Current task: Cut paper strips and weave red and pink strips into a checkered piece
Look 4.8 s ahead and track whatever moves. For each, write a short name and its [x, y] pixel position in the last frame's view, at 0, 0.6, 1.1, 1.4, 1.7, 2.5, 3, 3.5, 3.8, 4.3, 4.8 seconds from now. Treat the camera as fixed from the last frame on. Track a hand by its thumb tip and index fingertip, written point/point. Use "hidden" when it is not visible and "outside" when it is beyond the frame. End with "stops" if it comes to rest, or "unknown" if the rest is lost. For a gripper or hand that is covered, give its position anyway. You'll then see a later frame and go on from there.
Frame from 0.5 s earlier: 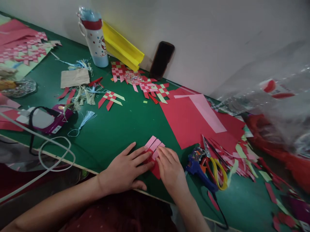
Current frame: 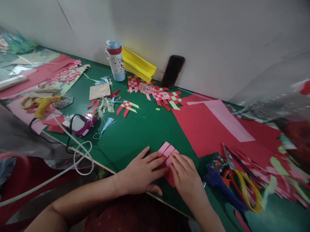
red and pink woven paper piece: [166, 162] [166, 165] [165, 156] [166, 156] [165, 158] [162, 163] [162, 162] [165, 167] [166, 167] [162, 163] [163, 164]
left hand: [164, 197]/[167, 170] [158, 198]/[165, 173] [159, 182]/[169, 173] [158, 195]/[170, 174] [154, 194]/[168, 174] [158, 207]/[165, 174] [158, 208]/[165, 173] [155, 210]/[167, 175] [156, 209]/[166, 175] [156, 208]/[164, 173] [158, 203]/[166, 173]
right hand: [172, 166]/[166, 158] [175, 166]/[170, 155] [152, 180]/[160, 152] [151, 180]/[160, 153] [152, 179]/[157, 153] [167, 172]/[163, 154] [164, 165]/[161, 151] [233, 165]/[259, 151] [304, 169]/outside [165, 167]/[159, 158] [170, 160]/[163, 152]

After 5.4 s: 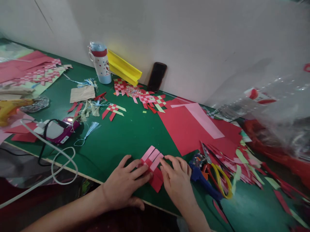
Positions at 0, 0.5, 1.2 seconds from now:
left hand: [146, 213]/[151, 175] [146, 213]/[152, 174] [137, 213]/[143, 197]
right hand: [163, 167]/[159, 161] [160, 175]/[150, 166] [156, 174]/[150, 165]

